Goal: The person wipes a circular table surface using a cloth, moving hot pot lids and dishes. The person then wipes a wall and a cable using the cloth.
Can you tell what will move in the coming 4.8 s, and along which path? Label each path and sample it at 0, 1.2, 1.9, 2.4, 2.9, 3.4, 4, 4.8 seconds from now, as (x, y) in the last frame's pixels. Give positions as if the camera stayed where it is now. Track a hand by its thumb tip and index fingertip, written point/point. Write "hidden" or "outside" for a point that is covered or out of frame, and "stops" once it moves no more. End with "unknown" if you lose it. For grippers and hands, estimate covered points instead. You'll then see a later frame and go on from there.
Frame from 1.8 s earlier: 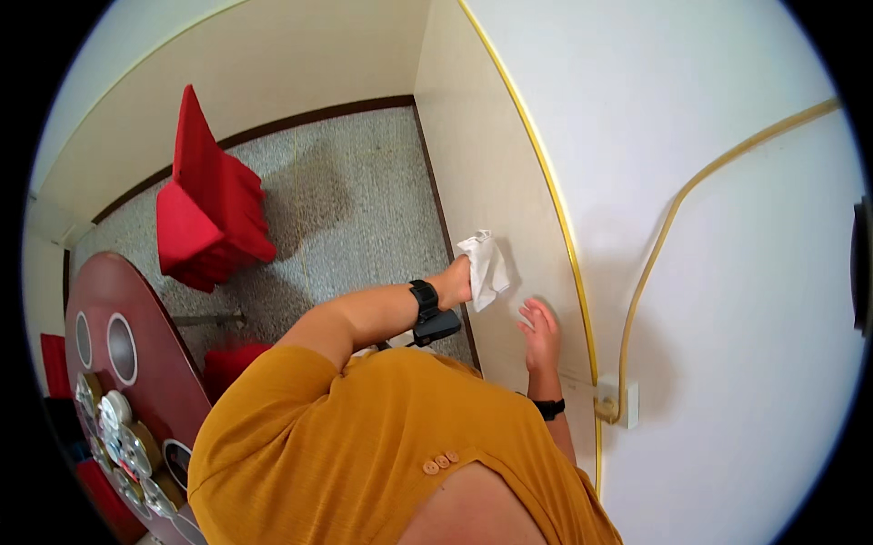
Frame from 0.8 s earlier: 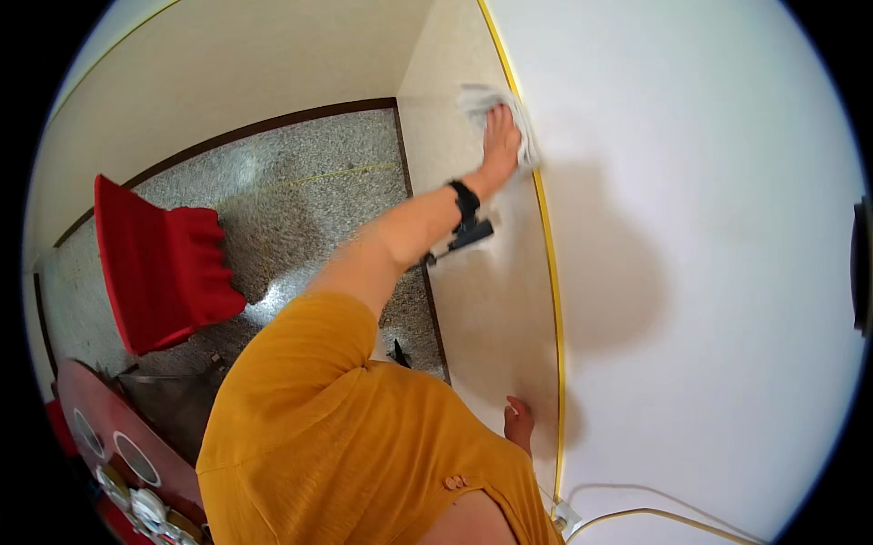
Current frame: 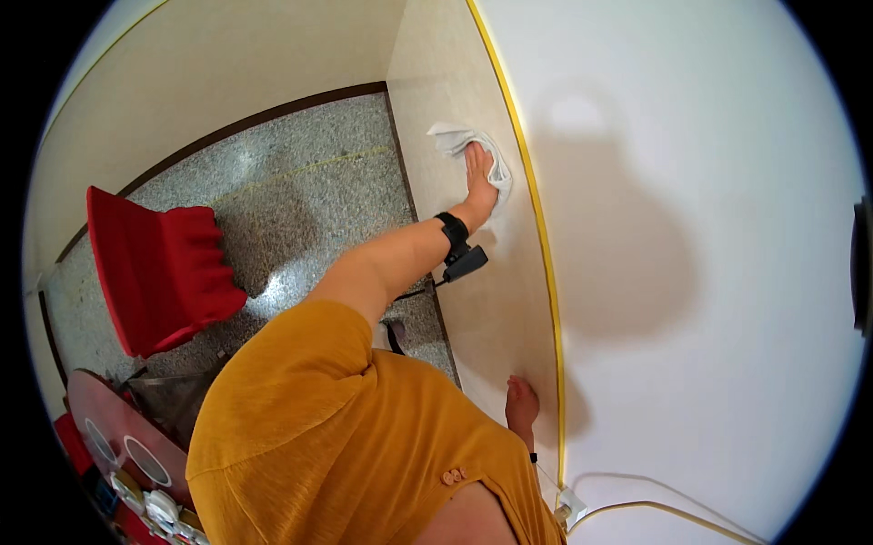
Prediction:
white cloth: (477, 153) (503, 189) (506, 153) (491, 132) (495, 111) (497, 126) (316, 119) (415, 96)
left hand: (494, 160)/(478, 143) (521, 200)/(510, 169) (521, 167)/(511, 136) (506, 150)/(505, 114) (508, 125)/(512, 92) (500, 122)/(500, 98) (270, 106)/(287, 90) (395, 86)/(391, 67)
right hand: (513, 384)/(512, 380) (511, 373)/(515, 360) (481, 331)/(488, 315) (442, 328)/(445, 315) (419, 346)/(421, 335) (416, 365)/(419, 355) (424, 323)/(428, 313) (427, 340)/(430, 331)

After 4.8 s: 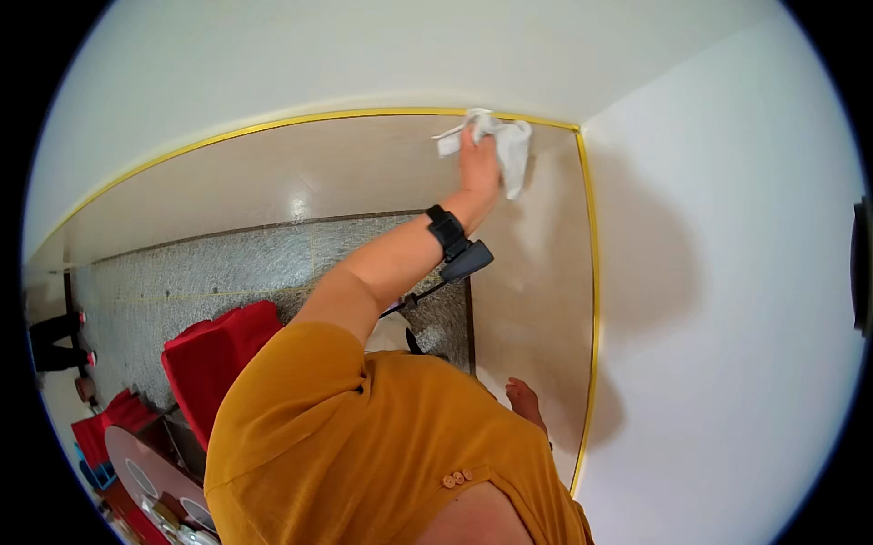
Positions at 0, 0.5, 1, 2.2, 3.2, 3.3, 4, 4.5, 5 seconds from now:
white cloth: (496, 142) (539, 150) (534, 164) (551, 159) (552, 223) (553, 242) (566, 224) (563, 262) (565, 305)
left hand: (482, 133)/(473, 119) (557, 168)/(561, 143) (547, 172)/(548, 158) (562, 162)/(558, 138) (565, 240)/(554, 218) (570, 259)/(559, 238) (575, 229)/(559, 209) (569, 254)/(556, 237) (573, 298)/(571, 287)
right hand: (508, 386)/(509, 378) (487, 427)/(488, 421) (487, 436)/(488, 430) (502, 455)/(504, 447) (529, 439)/(530, 430) (535, 449)/(537, 440) (542, 479)/(542, 470) (546, 443)/(547, 431) (563, 343)/(560, 330)

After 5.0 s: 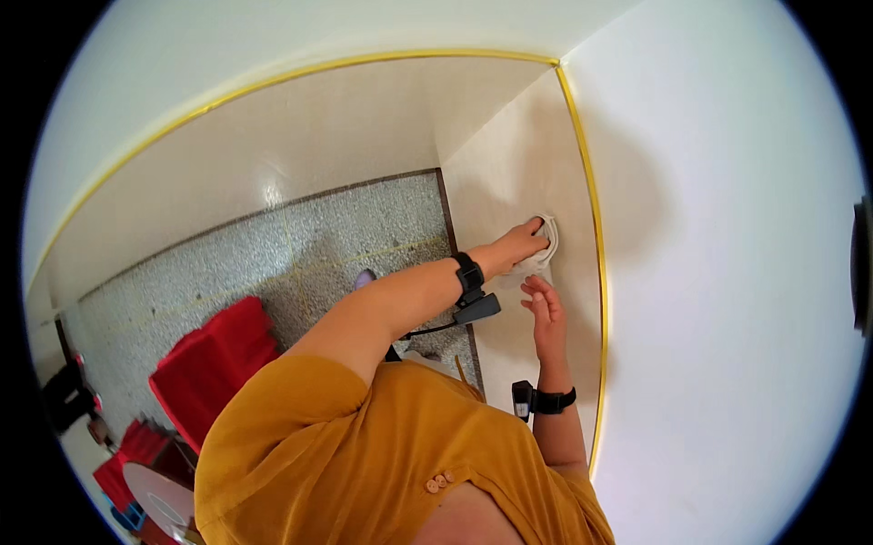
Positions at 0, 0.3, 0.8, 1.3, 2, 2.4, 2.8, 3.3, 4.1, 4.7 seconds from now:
white cloth: (539, 248) (515, 255) (493, 112) (464, 63) (433, 49) (477, 44) (263, 87) (288, 80) (258, 130) (239, 83)
left hand: (545, 239)/(544, 224) (526, 243)/(533, 240) (386, 127)/(398, 120) (274, 193)/(289, 188) (259, 189)/(274, 187) (247, 222)/(261, 220) (270, 184)/(286, 180) (250, 108)/(261, 117) (221, 113)/(239, 99) (191, 112)/(199, 108)
right hand: (538, 295)/(534, 279) (533, 255)/(530, 234) (519, 98)/(507, 90) (471, 50)/(482, 46) (458, 36)/(455, 32) (498, 27)/(507, 23) (290, 63)/(306, 59) (301, 64)/(313, 54) (309, 107)/(304, 102) (294, 55)/(295, 48)

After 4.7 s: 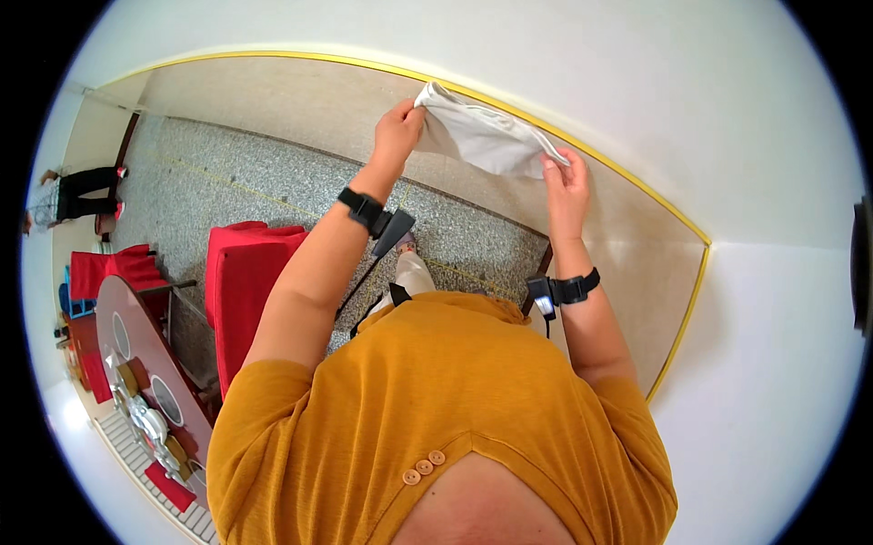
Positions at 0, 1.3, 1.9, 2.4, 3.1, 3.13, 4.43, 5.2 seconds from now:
white cloth: (487, 136) (449, 114) (339, 69) (359, 68) (448, 97) (448, 96) (431, 116) (447, 96)
left hand: (423, 113)/(430, 112) (414, 83)/(437, 73) (309, 58)/(306, 58) (347, 57)/(329, 65) (429, 85)/(429, 91) (430, 86)/(432, 91) (404, 103)/(428, 95) (451, 98)/(466, 90)
right hand: (548, 165)/(550, 154) (492, 141)/(488, 122) (372, 105)/(368, 73) (396, 111)/(392, 73) (470, 122)/(475, 99) (468, 121)/(473, 98) (441, 147)/(443, 132) (426, 94)/(456, 79)

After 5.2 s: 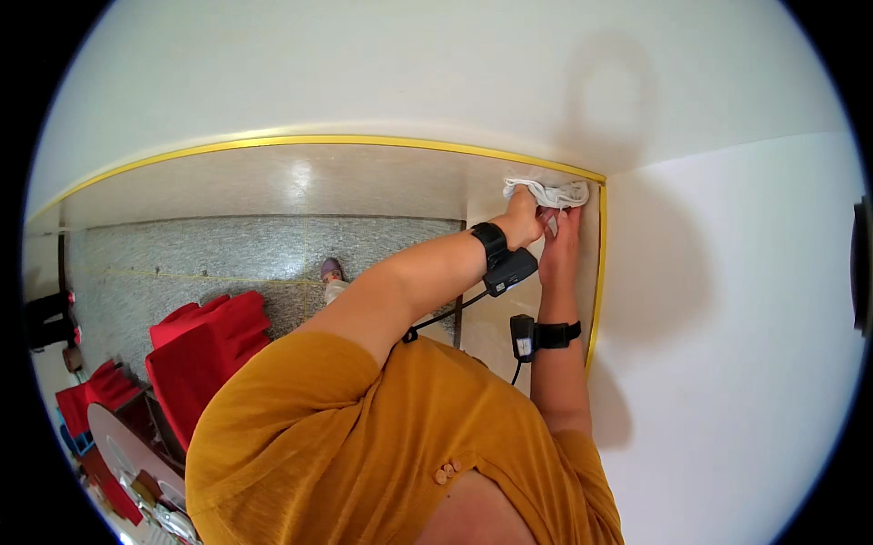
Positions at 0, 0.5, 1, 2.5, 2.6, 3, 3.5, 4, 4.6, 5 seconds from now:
white cloth: (548, 195) (525, 201) (373, 189) (587, 233) (588, 235) (563, 232) (569, 221) (440, 187) (499, 208) (467, 201)
left hand: (529, 184)/(546, 178) (497, 188)/(506, 184) (345, 180)/(355, 178) (565, 227)/(570, 225) (569, 230)/(574, 227) (546, 226)/(549, 225) (539, 213)/(545, 214) (400, 177)/(409, 179) (469, 191)/(482, 192) (435, 185)/(448, 184)
right hand: (566, 213)/(576, 190) (553, 201)/(558, 196) (408, 187)/(403, 185) (597, 235)/(602, 225) (594, 236)/(601, 230) (576, 232)/(579, 223) (583, 226)/(577, 218) (480, 200)/(471, 195) (527, 209)/(517, 209) (499, 200)/(488, 199)

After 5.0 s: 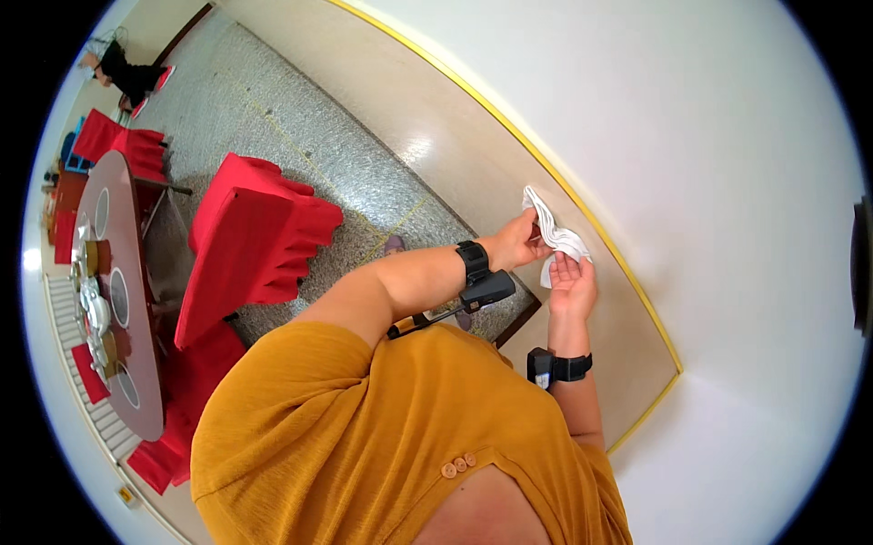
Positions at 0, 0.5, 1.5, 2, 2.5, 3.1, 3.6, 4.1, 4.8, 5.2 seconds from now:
white cloth: (557, 238) (473, 128) (380, 36) (376, 73) (398, 90) (388, 51) (408, 55) outside (520, 37) (538, 16)
left hand: (539, 207)/(550, 214) (443, 106)/(457, 108) (395, 39)/(367, 28) (366, 54)/(362, 59) (385, 75)/(389, 86) (405, 42)/(388, 42) (412, 36)/(400, 53) outside (517, 17)/(546, 20) (538, 7)/(562, 20)
right hand: (584, 255)/(574, 250) (506, 150)/(497, 149) (480, 149)/(475, 128) (490, 156)/(485, 144) (491, 153)/(487, 144) (505, 169)/(499, 161) (484, 133)/(483, 132) outside/(465, 11) (569, 58)/(578, 66) outside/(649, 32)

